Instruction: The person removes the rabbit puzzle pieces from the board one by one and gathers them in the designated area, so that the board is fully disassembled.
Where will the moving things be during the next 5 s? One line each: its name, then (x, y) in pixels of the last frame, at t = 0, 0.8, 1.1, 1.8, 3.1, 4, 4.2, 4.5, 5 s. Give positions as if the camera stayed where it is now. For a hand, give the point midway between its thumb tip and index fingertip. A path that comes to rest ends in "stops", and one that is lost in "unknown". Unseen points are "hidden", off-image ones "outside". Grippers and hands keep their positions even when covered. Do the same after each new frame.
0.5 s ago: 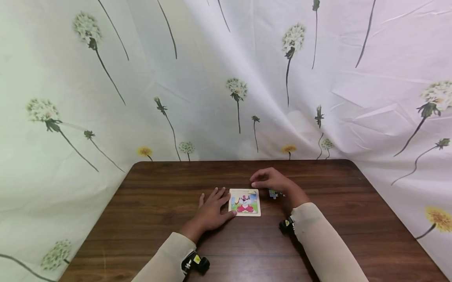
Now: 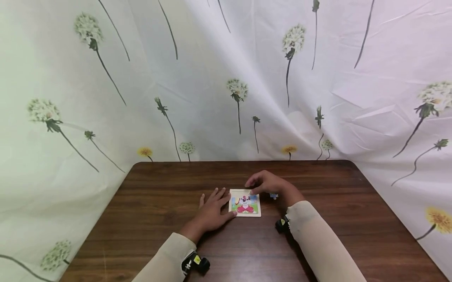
blue puzzle piece with a yellow corner: (253, 195) (252, 194) (252, 195) (252, 195) (252, 193) (260, 189) (264, 188) (268, 189) (273, 187)
right hand: (239, 190) (239, 197) (241, 196) (241, 195) (242, 192) (249, 185) (253, 184) (257, 186) (265, 183)

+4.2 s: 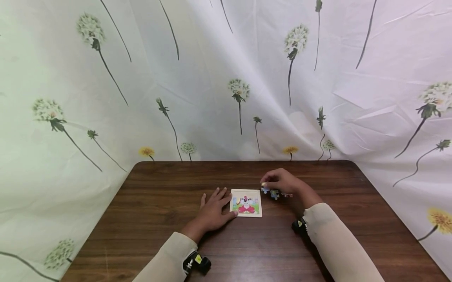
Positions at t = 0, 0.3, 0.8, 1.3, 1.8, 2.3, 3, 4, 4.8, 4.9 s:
blue puzzle piece with a yellow corner: (265, 188) (269, 190) (274, 187) (284, 184) (290, 184) (297, 186) (301, 190) (300, 194) stops
right hand: (254, 184) (258, 186) (267, 183) (274, 182) (280, 182) (286, 185) (290, 188) (288, 192) stops

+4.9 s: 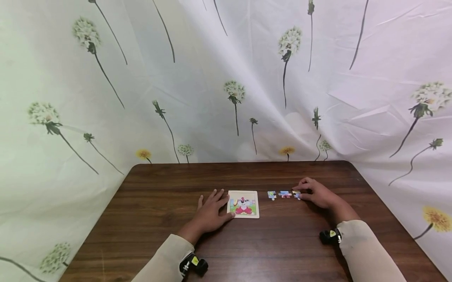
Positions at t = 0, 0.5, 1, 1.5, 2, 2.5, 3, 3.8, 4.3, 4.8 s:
right hand: (285, 193) (285, 193) (283, 185) (270, 180) (251, 180) (239, 184) (232, 187) (226, 199) stops

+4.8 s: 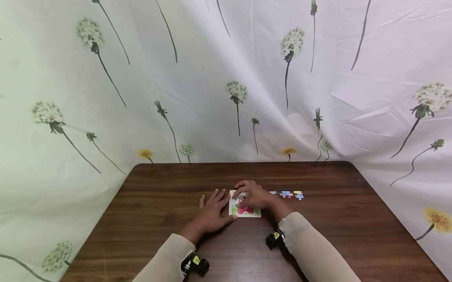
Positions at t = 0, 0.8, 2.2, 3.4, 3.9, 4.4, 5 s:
light blue puzzle piece with white and pink marks: (236, 202) (236, 201) (239, 202) (238, 200) (238, 200) (238, 198) (242, 189)
right hand: (227, 203) (227, 202) (231, 203) (229, 202) (230, 202) (230, 199) (233, 191)

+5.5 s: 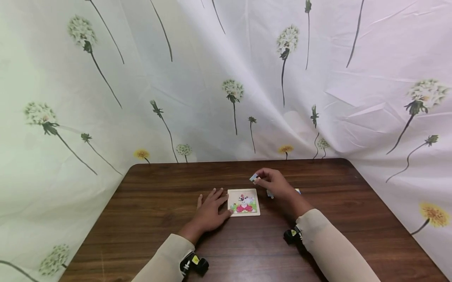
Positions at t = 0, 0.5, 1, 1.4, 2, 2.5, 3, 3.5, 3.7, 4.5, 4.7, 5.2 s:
light blue puzzle piece with white and pink marks: (254, 179) (272, 179) (273, 188) (273, 194) (273, 198) (273, 201) stops
right hand: (245, 180) (260, 178) (262, 188) (262, 195) (263, 198) (262, 202) stops

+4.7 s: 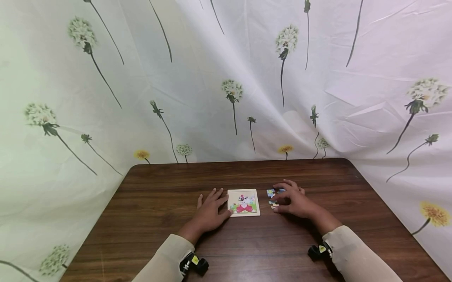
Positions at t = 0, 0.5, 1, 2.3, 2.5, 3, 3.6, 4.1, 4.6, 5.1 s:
right hand: (263, 205) (263, 205) (264, 203) (265, 205) (264, 204) (256, 196) (247, 191) (238, 191) (232, 194) (233, 197)

